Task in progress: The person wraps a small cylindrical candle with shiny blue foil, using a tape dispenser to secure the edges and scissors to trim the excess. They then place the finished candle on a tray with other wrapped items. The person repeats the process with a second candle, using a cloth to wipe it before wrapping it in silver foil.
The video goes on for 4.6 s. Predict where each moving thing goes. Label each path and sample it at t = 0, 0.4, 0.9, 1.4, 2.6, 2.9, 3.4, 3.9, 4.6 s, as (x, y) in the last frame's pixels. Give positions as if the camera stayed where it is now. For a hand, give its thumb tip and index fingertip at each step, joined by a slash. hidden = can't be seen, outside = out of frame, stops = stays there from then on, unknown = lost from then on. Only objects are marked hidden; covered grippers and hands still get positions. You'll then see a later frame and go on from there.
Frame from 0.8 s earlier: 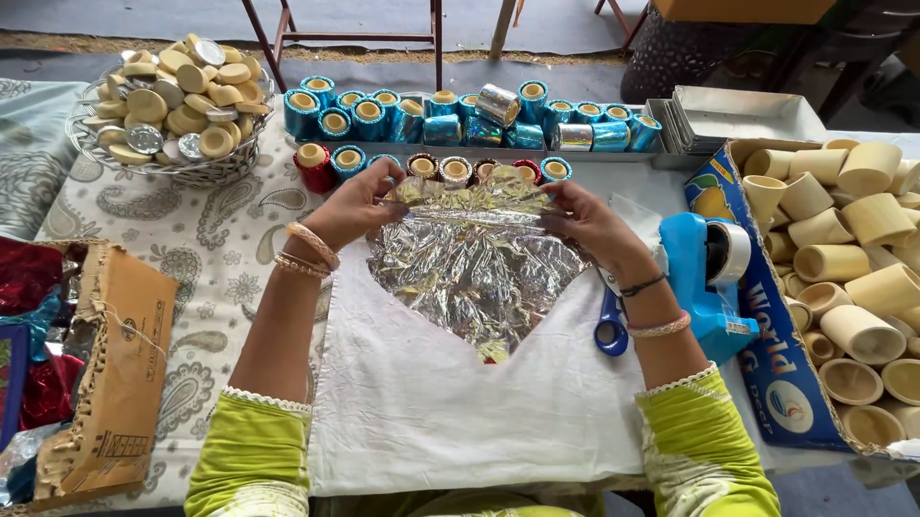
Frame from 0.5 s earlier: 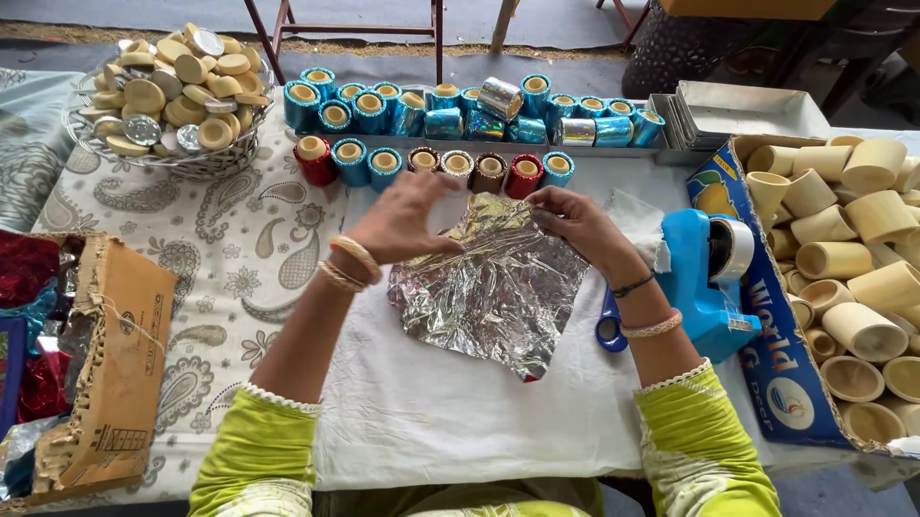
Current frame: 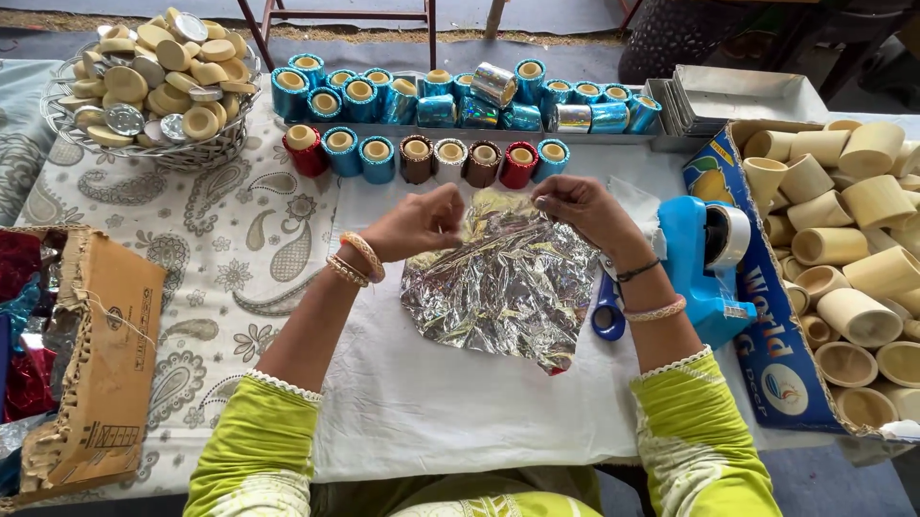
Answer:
silver and red foil sheet: (500, 284) (485, 262) (481, 251) (492, 282) (482, 286) (476, 289) (483, 298) (486, 294) (497, 257)
small hollow wooden cylinder: hidden hidden hidden hidden (541, 152) (503, 237) (493, 248) stops
left hand: (464, 242)/(457, 219) (445, 262)/(468, 250) (405, 295)/(423, 259) (435, 336)/(460, 321) (420, 351)/(456, 335) (423, 349)/(456, 337) (436, 384)/(449, 370) (443, 375)/(449, 365) (463, 292)/(416, 228)
right hand: (540, 201)/(531, 199) (509, 291)/(516, 267) (547, 320)/(551, 305) (578, 232)/(578, 228) (517, 187)/(532, 124) (490, 266)/(489, 206) (585, 262)/(589, 255) (605, 311)/(617, 281) (618, 334)/(623, 292)

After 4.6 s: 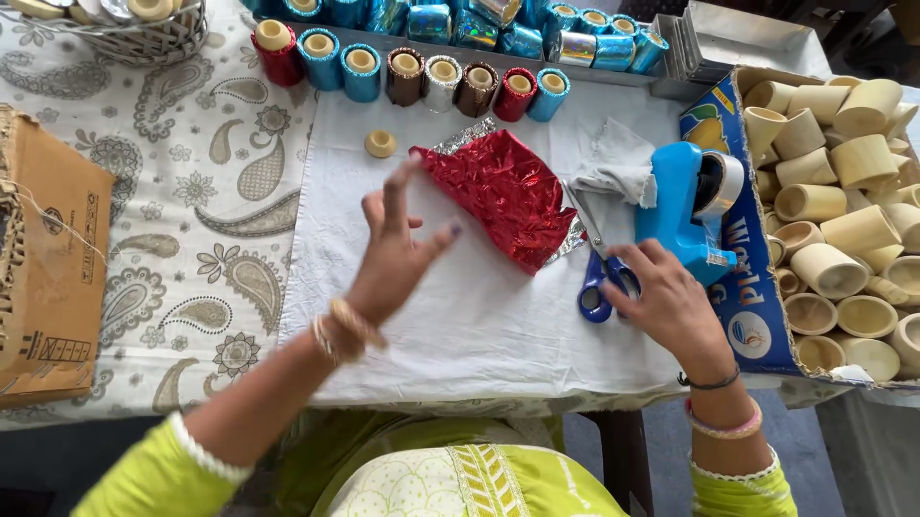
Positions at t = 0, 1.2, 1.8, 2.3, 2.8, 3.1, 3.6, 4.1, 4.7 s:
silver and red foil sheet: (499, 194) (520, 191) (491, 217) (483, 219) (474, 214) stops
blue-handled scissors: (599, 264) (614, 255) (614, 255) (577, 250) (569, 364) (506, 373) (467, 332) (454, 324) (434, 310)
left hand: (459, 228)/(414, 152) (477, 119)/(502, 124) (407, 230)/(431, 224) (423, 316)/(451, 302) (429, 310)/(439, 296) (427, 308)/(437, 296) (426, 311)/(444, 298) stops
right hand: (605, 286)/(616, 244) (526, 178)/(506, 186) (581, 266)/(570, 249) (601, 299)/(623, 254) (619, 429)/(611, 370) (582, 430)/(545, 405) (542, 388)/(523, 376) (531, 382)/(519, 377) (529, 369)/(516, 367)

